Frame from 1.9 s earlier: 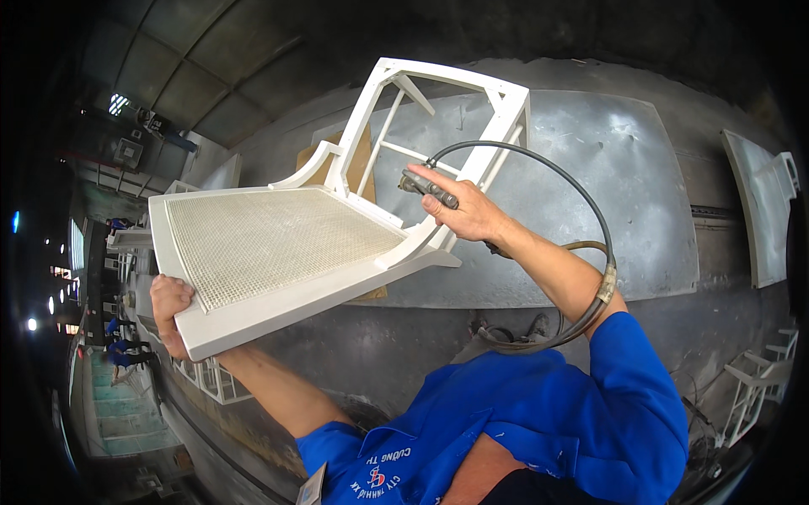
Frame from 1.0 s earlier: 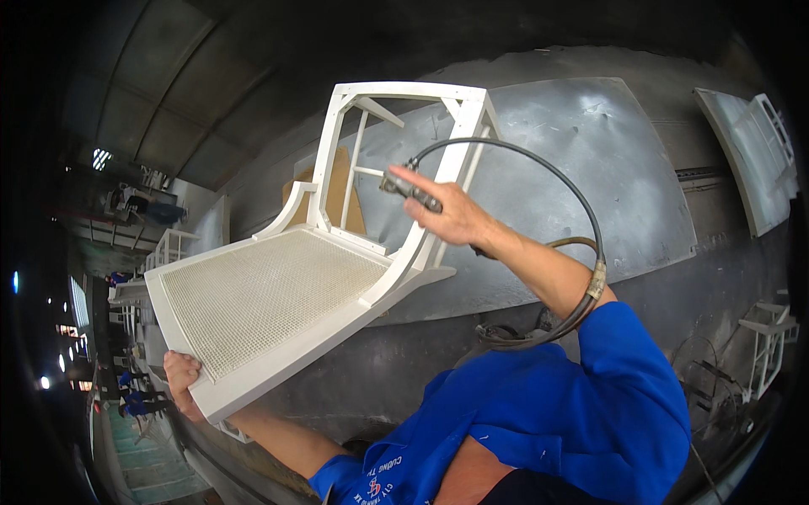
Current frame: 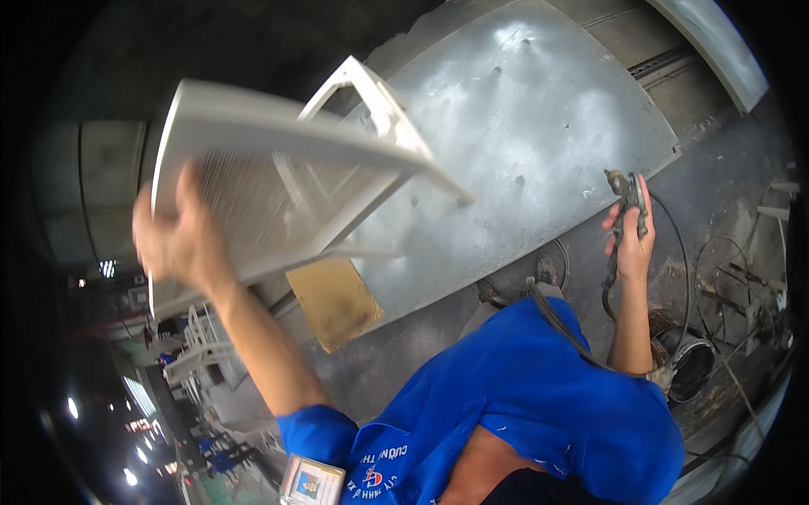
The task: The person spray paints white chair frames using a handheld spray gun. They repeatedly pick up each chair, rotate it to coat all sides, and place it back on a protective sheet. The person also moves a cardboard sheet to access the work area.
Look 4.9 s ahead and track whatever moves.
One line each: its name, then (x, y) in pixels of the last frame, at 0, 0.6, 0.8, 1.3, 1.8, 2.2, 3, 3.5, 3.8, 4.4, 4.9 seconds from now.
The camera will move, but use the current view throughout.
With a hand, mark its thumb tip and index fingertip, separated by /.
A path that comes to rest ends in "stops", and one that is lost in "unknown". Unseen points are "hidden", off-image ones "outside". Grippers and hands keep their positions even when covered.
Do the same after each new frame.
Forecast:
white cane-back chair: (331, 177) (423, 108) (436, 90) stops
metal spray gun: (629, 202) (660, 250) (642, 282) (418, 181) (399, 138) (417, 132) (426, 138) (423, 144) (390, 136) (75, 173) (41, 270)
black spray hose: (619, 370) (625, 418) (585, 442) (507, 354) (486, 306) (493, 307) (499, 329) (509, 336) (505, 312) (352, 457) outside
left hand: (194, 179)/(151, 191) (368, 26)/(355, 13) outside (389, 297)/(390, 296) (377, 314)/(382, 314) (366, 292)/(370, 291) (384, 296)/(388, 297) (405, 280)/(408, 281) (407, 283)/(412, 283) (137, 297)/(128, 290) (78, 343)/(66, 335)
right hand: (634, 203)/(637, 178) (664, 262)/(673, 227) (638, 309)/(662, 255) (404, 195)/(416, 152) (380, 146)/(398, 111) (397, 135)/(420, 100) (406, 145)/(430, 109) (405, 151)/(426, 110) (373, 144)/(390, 105) unknown

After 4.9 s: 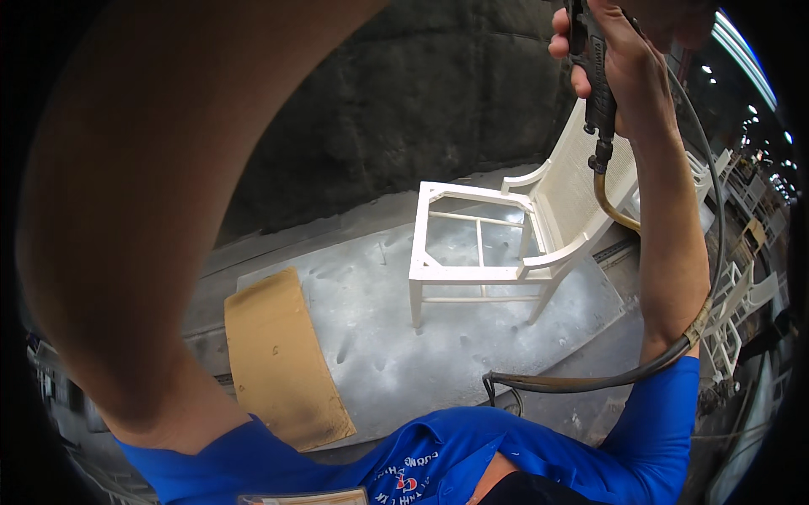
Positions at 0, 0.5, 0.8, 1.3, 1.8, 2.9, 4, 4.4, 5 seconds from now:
white cane-back chair: (521, 227) (521, 227) (521, 227) (521, 227) (521, 227) (521, 227) (521, 227) (552, 225) (568, 259)
metal spray gun: (592, 63) (613, 68) (613, 69) (619, 73) (625, 72) (551, 250) (628, 343) (637, 359) (618, 354)
black spray hose: (683, 343) (697, 349) (695, 346) (697, 347) (699, 348) (612, 400) (674, 429) (687, 387) hidden
left hand: (352, 5)/outside (344, 17)/outside (315, 30)/outside (315, 25)/outside (334, 30)/outside (190, 272)/(213, 179) (520, 313)/(513, 297) (615, 230)/(605, 196) (571, 316)/(549, 306)
right hand: outside/(568, 7) outside outside outside outside (541, 246)/(550, 223) (614, 348)/(635, 323) (627, 361)/(640, 342) (623, 332)/(626, 306)

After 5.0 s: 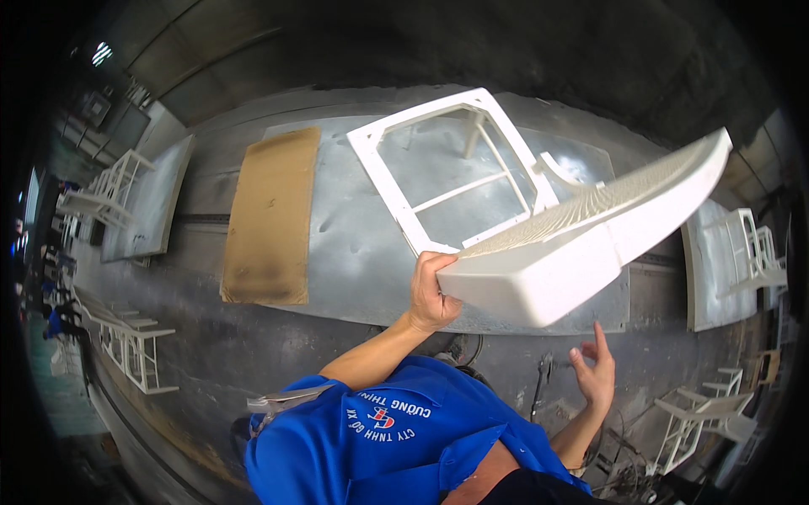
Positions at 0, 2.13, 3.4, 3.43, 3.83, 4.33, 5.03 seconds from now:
white cane-back chair: (525, 215) (212, 269) (248, 244) (248, 241) (261, 215) (273, 209) (269, 216)
black spray hose: hidden (257, 294) (257, 294) (257, 294) (257, 294) (257, 294) (264, 436)
left hand: (475, 286)/(456, 256) (142, 147)/(155, 145) (181, 266)/(188, 247) (182, 262)/(189, 242) (202, 221)/(211, 212) (218, 193)/(225, 200) (280, 416)/(294, 402)
right hand: (565, 349)/(594, 323) (233, 211)/(265, 187) (260, 214)/(284, 195) (257, 216)/(282, 195) (199, 267)/(243, 231) (248, 338)/(296, 322) (262, 345)/(283, 321)

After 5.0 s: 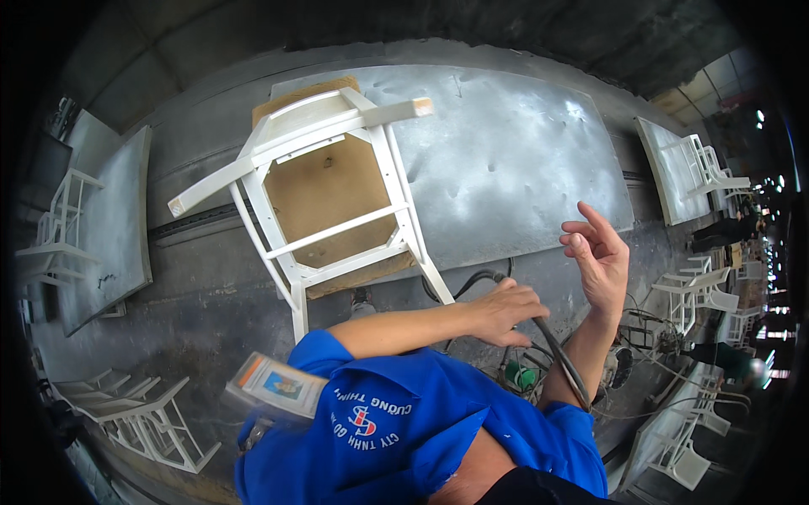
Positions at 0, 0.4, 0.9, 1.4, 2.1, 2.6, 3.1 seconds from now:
metal spray gun: hidden hidden hidden hidden (637, 418) (744, 347) hidden
black spray hose: (556, 353) (585, 404) (601, 431) (603, 439) (527, 462) (603, 486) (653, 330)
left hand: (528, 341)/(540, 313) (565, 401)/(565, 384) (579, 429)/(579, 414) (569, 439)/(570, 425) (465, 379)/(475, 377) (524, 427)/(545, 438) (473, 380)/(475, 378)
right hand: (572, 236)/(579, 207) (517, 359)/(529, 347) (508, 372)/(511, 373) (500, 382)/(500, 385) (655, 415)/(655, 405) (754, 356)/(752, 328) unknown

